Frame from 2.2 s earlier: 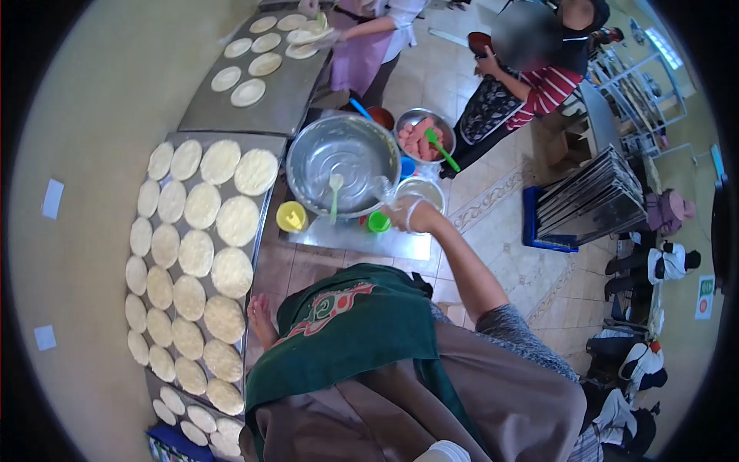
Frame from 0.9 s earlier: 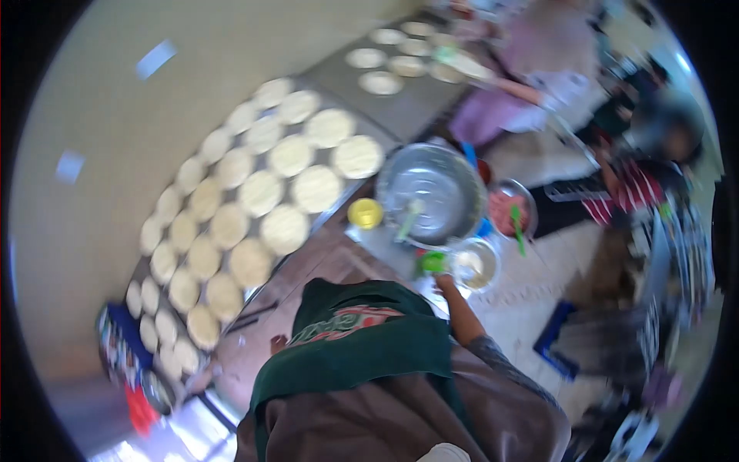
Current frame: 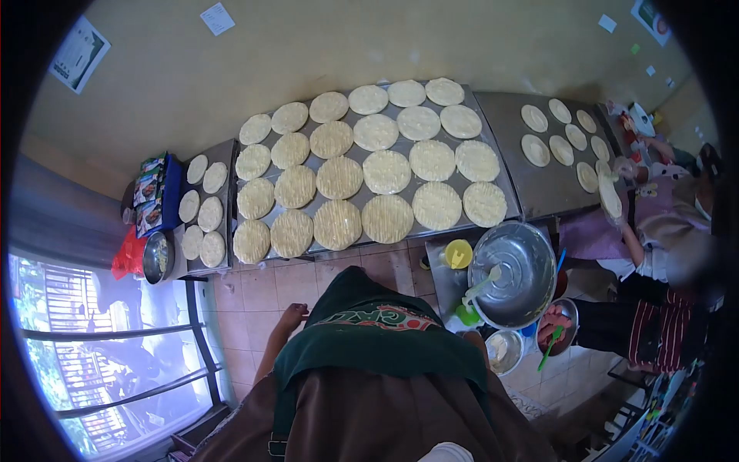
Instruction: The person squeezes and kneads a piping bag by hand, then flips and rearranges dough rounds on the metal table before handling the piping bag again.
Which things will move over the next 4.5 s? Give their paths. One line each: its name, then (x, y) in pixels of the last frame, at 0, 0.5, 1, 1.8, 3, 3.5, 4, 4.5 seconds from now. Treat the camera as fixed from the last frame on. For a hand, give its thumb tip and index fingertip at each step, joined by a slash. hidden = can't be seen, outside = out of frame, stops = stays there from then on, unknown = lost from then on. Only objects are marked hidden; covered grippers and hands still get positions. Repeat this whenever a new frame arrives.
smooth pale dough round: (461, 121) (461, 121) (461, 121) (460, 119) (226, 225) (194, 249) (202, 193) (223, 175)
left hand: (306, 305)/(305, 307) (280, 203)/(285, 204) (279, 159)/(283, 157) (317, 145)/(321, 146) (193, 233)/(212, 216) (168, 259)/(182, 242) (176, 203)/(190, 186) (196, 177)/(211, 165)
right hand: (460, 330)/(457, 337) (440, 225)/(438, 238) (391, 126)/(390, 131) (477, 105)/(466, 108) (285, 194)/(283, 200) (268, 161)/(268, 162) (271, 161)/(266, 164) (275, 162)/(268, 166)

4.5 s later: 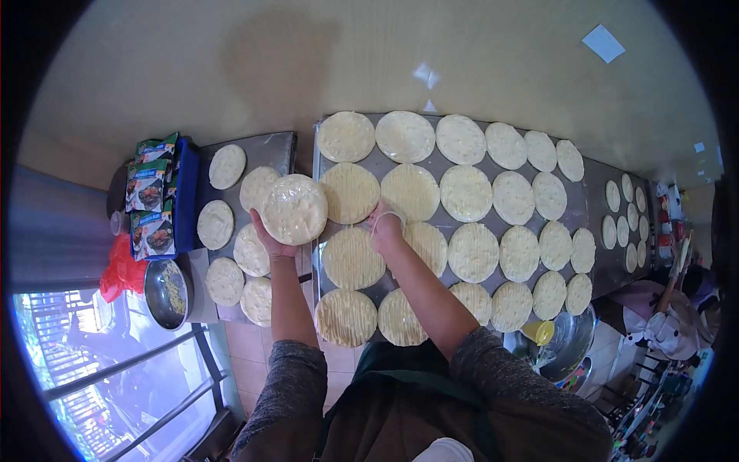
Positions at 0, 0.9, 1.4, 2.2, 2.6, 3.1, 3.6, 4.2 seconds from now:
smooth pale dough round: (294, 209) (300, 198) (346, 191) stops
striped topped dough round: (348, 193) (394, 168) (533, 184) (579, 205) stops
smooth pale dough round: (550, 195) (550, 195) (550, 195) (550, 195) (550, 195) (550, 196) (575, 197) (550, 261)
left hand: (253, 213)/(277, 192) (254, 193)/(288, 173) (302, 177)/(331, 180) (364, 222)/(356, 221) (458, 194)/(448, 185) (566, 173)/(545, 174) (587, 158)/(563, 160) (323, 250)/(311, 263)
right hand: (380, 200)/(368, 205) (455, 178)/(410, 158) (579, 215)/(549, 185) (617, 202)/(593, 203) (600, 199)/(595, 205) (568, 199)/(561, 201) (599, 203)/(585, 190) (576, 243)/(544, 223)

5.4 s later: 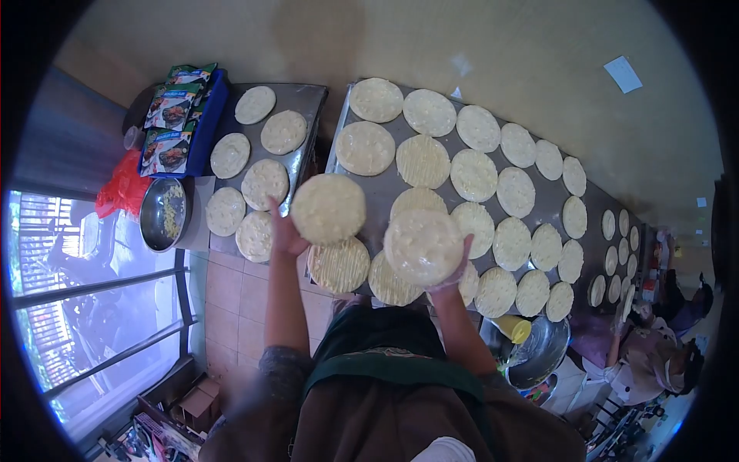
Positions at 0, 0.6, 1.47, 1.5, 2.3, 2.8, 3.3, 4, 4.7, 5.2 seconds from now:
smooth pale dough round: (424, 247) (356, 203) stops
striped topped dough round: (328, 209) (258, 241) (550, 215) (555, 215) (548, 202) stops
smooth pale dough round: (515, 192) (515, 192) (515, 192) (515, 192) (515, 192) (521, 186) (524, 187) (251, 279) (252, 287) (263, 286)
left hand: (268, 198)/(318, 193) (197, 251)/(238, 226) (524, 176)/(523, 196) (525, 178)/(522, 197) (510, 175)/(505, 196) (516, 165)/(529, 175) (500, 170)/(532, 172) (202, 306)/(231, 273) (205, 308)/(234, 281) unknown
right hand: (476, 238)/(434, 218) (412, 198)/(371, 187) (593, 237)/(571, 209) (597, 237)/(576, 209) (575, 206)/(571, 207) (573, 213)/(560, 213) (588, 235)/(574, 229) (358, 287)/(353, 301) (370, 274)/(353, 262) (371, 265)/(352, 248)

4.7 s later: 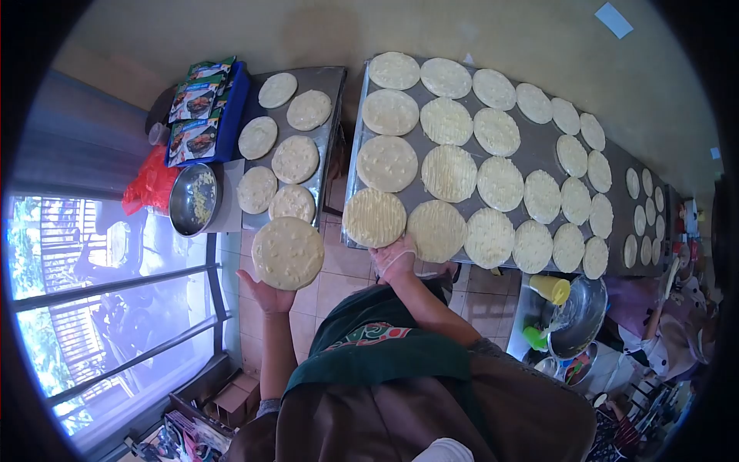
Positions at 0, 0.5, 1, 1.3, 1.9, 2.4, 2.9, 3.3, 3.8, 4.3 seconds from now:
smooth pale dough round: (288, 253) (298, 251) (309, 250) (315, 249) (368, 228) (367, 224) (381, 219) stops
striped topped dough round: (374, 217) (376, 219) (378, 226) (396, 223) (546, 207) (564, 152) (547, 143) (538, 144) stops
right hand: (407, 229)/(389, 218) (407, 216)/(388, 201) (415, 218)/(388, 203) (438, 223)/(409, 204) (573, 230)/(563, 196) (592, 161)/(570, 140) (575, 141)/(555, 147) (556, 152)/(553, 154) (449, 137)/(448, 137) (594, 149)/(586, 154)

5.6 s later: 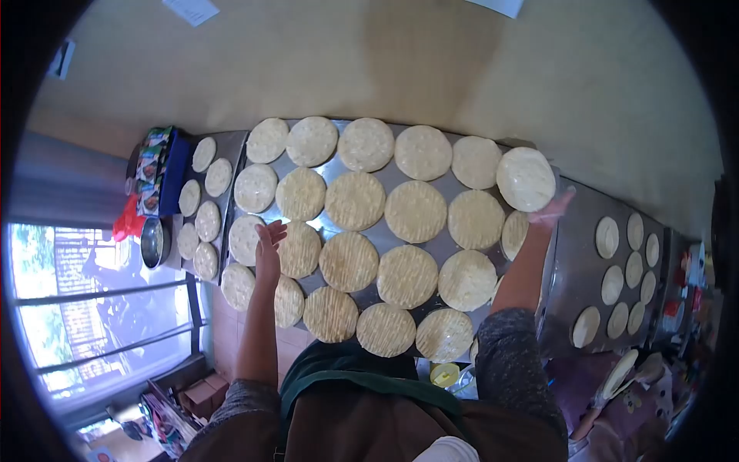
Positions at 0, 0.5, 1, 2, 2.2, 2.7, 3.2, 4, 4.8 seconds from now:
smooth pale dough round: (525, 179) (480, 209) (417, 238) (304, 193) (311, 190) (300, 194) stops
striped topped dough round: (300, 194) (300, 194) (296, 194) (208, 232) (205, 237) (224, 234) (436, 219) (530, 181) (528, 177)
left hand: (258, 226)/(280, 223) (264, 194)/(270, 207) (249, 181)/(285, 195) (165, 252)/(195, 227) (162, 258)/(191, 232) (172, 247)/(208, 226) (299, 200)/(350, 206) (292, 217)/(338, 226) (273, 226)/(318, 230)
right hand: (573, 189)/(544, 167) (531, 239)/(501, 205) (469, 262)/(436, 228) (328, 185)/(303, 179) (332, 180)/(318, 178) (296, 181)/(313, 177) (493, 230)/(458, 198) (576, 178)/(546, 171) (537, 167)/(516, 179)

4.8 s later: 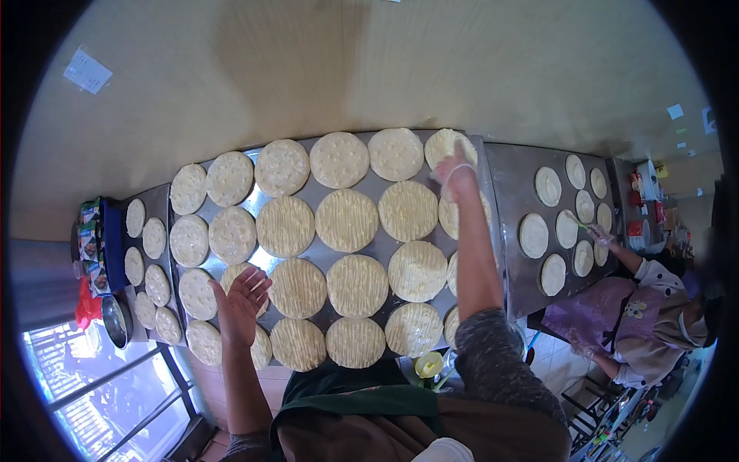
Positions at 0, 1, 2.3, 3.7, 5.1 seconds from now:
smooth pale dough round: (395, 154) (398, 149) (343, 259) (213, 317) (187, 317)
striped topped dough round: (239, 281) (239, 281) (235, 297) (195, 326) (244, 304)
left hand: (211, 280)/(255, 270) (179, 312)/(219, 292) (189, 313)/(226, 288) (164, 353)/(183, 321) (166, 325)/(213, 301)
right hand: (457, 142)/(439, 159) (445, 153)/(413, 142) (417, 252)/(376, 233) (261, 285)/(233, 284) (268, 294)/(245, 283)

